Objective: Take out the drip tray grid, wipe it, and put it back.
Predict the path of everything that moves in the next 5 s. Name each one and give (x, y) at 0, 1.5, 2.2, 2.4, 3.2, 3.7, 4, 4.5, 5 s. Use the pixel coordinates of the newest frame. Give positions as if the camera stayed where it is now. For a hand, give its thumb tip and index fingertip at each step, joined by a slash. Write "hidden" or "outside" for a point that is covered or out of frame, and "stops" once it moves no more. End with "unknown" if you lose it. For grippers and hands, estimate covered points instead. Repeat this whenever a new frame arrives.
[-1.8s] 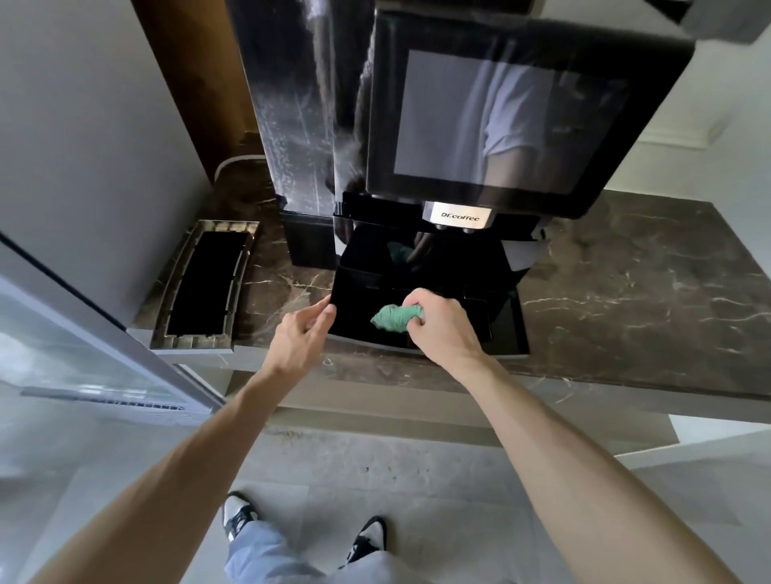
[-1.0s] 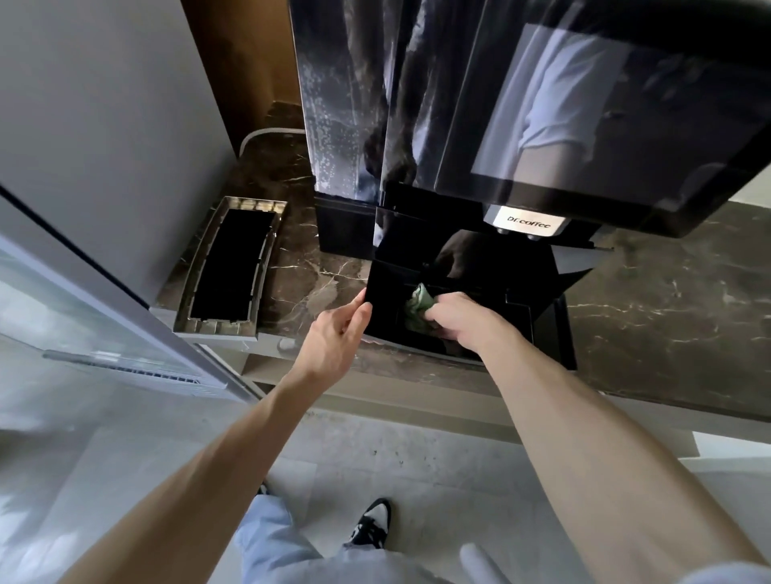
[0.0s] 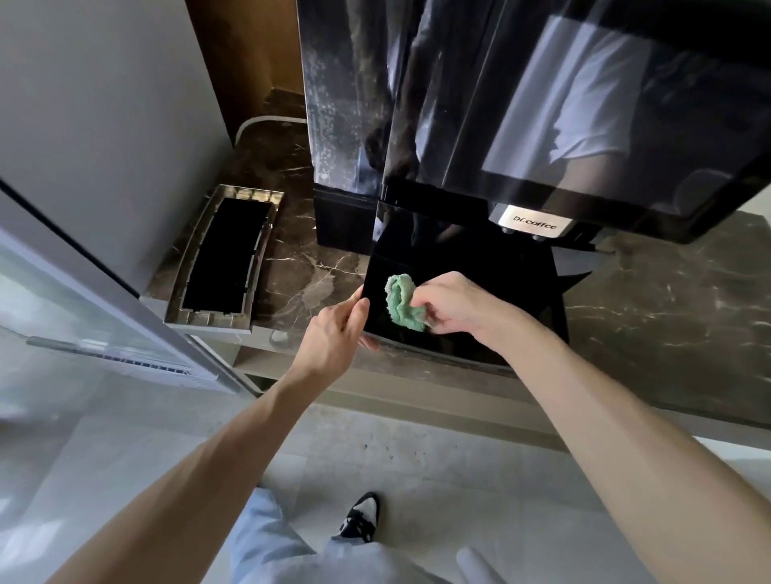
green rag: (405, 302) hidden hidden (469, 328) (482, 333) (491, 336) (430, 327) (454, 307) (428, 308)
left hand: (364, 298)/(375, 274) (364, 281)/(372, 311) (364, 277)/(370, 313) (368, 276)/(373, 310) (362, 282)/(369, 315) (360, 281)/(372, 308) (361, 280)/(372, 306) (363, 280)/(375, 304) (371, 269)/(373, 298)
right hand: (414, 310)/(413, 308) (417, 322)/(396, 319) (490, 326)/(479, 335) (482, 325)/(455, 321) (488, 322)/(484, 335) (468, 327)/(454, 321) (421, 324)/(404, 316) (462, 297)/(469, 286) (420, 322)/(443, 322)

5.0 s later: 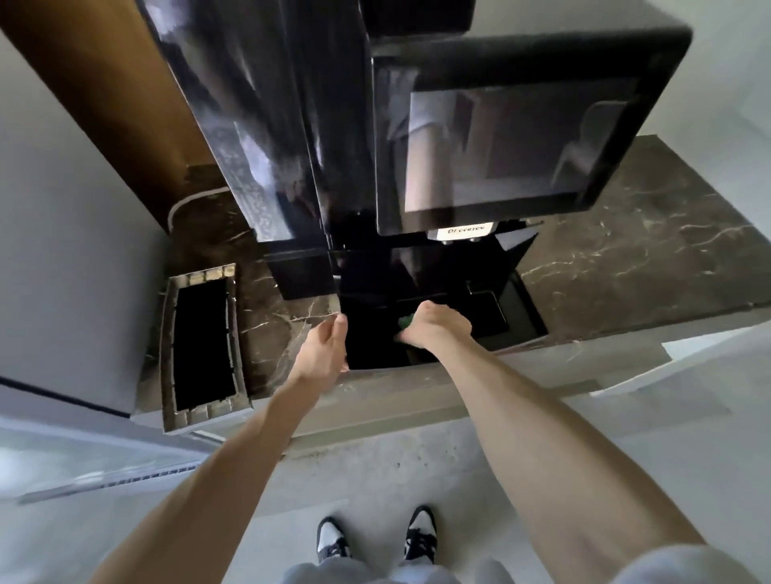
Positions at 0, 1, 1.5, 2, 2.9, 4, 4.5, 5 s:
green rag: (406, 323) (436, 310) (453, 303) (407, 311) (394, 305) (270, 339) (265, 355) (274, 356)
left hand: (342, 309)/(354, 333) (345, 316)/(353, 342) (346, 314)/(352, 342) (344, 314)/(353, 335) (322, 281)/(339, 310) (249, 346)/(252, 340) (178, 338)/(190, 332) (150, 386)/(161, 387)

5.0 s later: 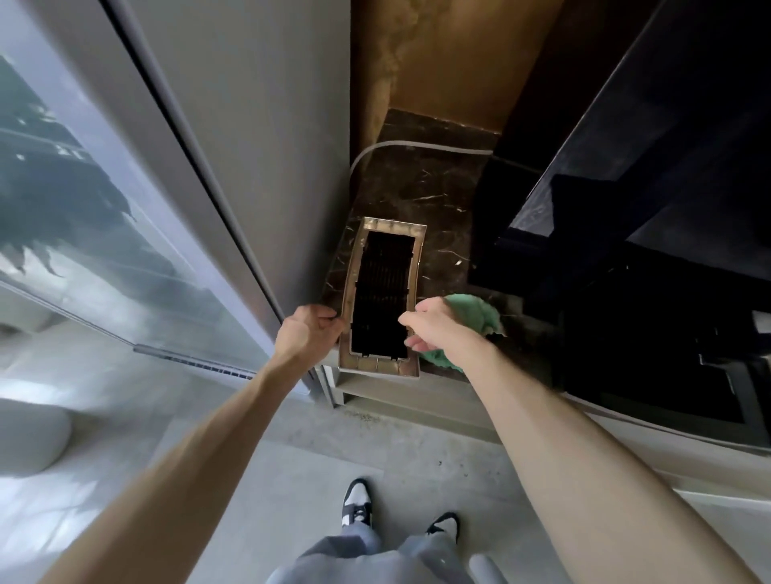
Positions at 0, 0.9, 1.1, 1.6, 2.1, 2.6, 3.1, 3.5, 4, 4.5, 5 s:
silver-framed drip tray grid: (382, 295) (376, 295) (395, 307) (467, 497) outside (692, 470) (709, 420) (691, 402) (675, 388) (667, 380) (679, 384)
left hand: (340, 321)/(344, 324) (334, 320)/(336, 320) (352, 325)/(351, 322) outside/(422, 526) outside (559, 421)/(573, 424) (631, 369)/(578, 345) (597, 358)/(552, 343) (576, 351)/(542, 334) (564, 351)/(557, 345) (566, 353)/(576, 349)
right hand: (403, 319)/(417, 306) (397, 309)/(402, 311) (411, 318)/(419, 313) (481, 471)/(489, 487) outside outside outside outside outside outside/(767, 403) outside

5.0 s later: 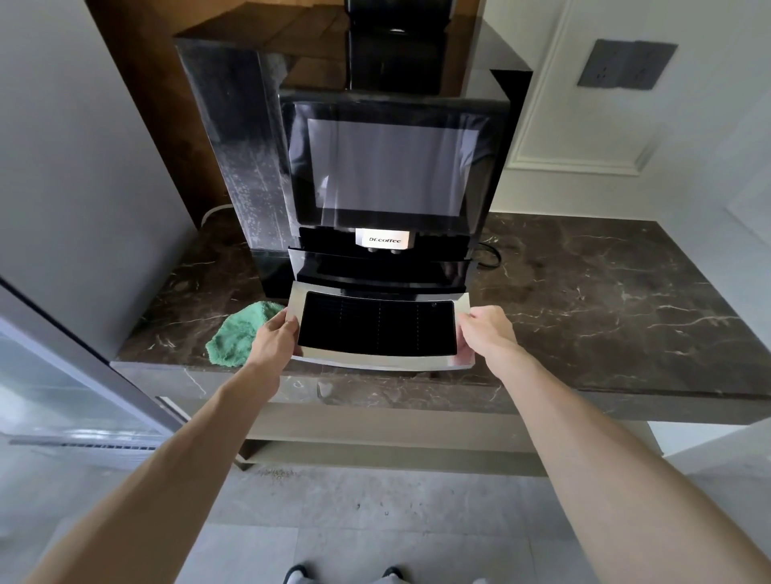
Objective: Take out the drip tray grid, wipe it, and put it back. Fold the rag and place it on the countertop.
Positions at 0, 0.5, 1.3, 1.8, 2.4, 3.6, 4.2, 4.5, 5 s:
green rag: (242, 334) (242, 334) (242, 334) (242, 334) (242, 334) (252, 326) (216, 300) (193, 288) (179, 223)
left hand: (290, 320)/(308, 318) (295, 317)/(305, 318) (301, 307)/(308, 319) (301, 299)/(301, 306) (238, 318)/(251, 323) (210, 336)/(214, 338) (185, 297)/(190, 280) (162, 244)/(158, 246) (135, 180)/(135, 179)
right hand: (471, 325)/(462, 339) (465, 321)/(454, 337) (460, 310)/(455, 333) (461, 305)/(455, 325) (415, 290)/(415, 292) (207, 365)/(236, 338) (193, 272)/(191, 279) (170, 251)/(173, 249) (173, 189)/(173, 188)

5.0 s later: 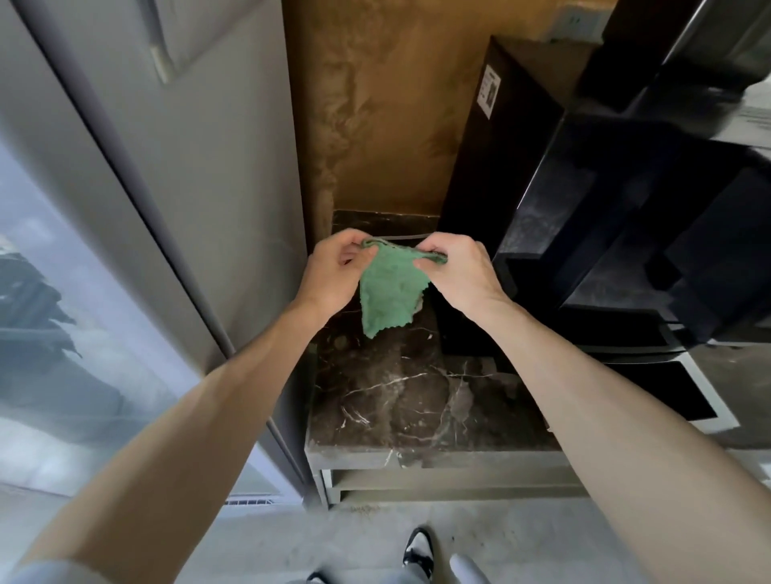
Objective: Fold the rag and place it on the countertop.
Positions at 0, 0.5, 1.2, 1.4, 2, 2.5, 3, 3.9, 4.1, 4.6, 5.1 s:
green rag: (393, 287) (387, 400) (382, 396) (382, 397) (387, 399) (450, 408) (756, 513) outside outside outside outside
left hand: (375, 246)/(380, 247) (372, 403)/(366, 412) (358, 369)/(348, 372) (367, 371)/(346, 370) (389, 377)/(376, 369) (436, 394)/(436, 390) (715, 465)/(702, 461) outside outside outside outside
right hand: (418, 257)/(413, 254) (407, 421)/(406, 417) (401, 372)/(398, 363) (393, 384)/(396, 358) (379, 389)/(398, 392) (444, 381)/(450, 390) (761, 483)/(743, 469) outside outside outside outside

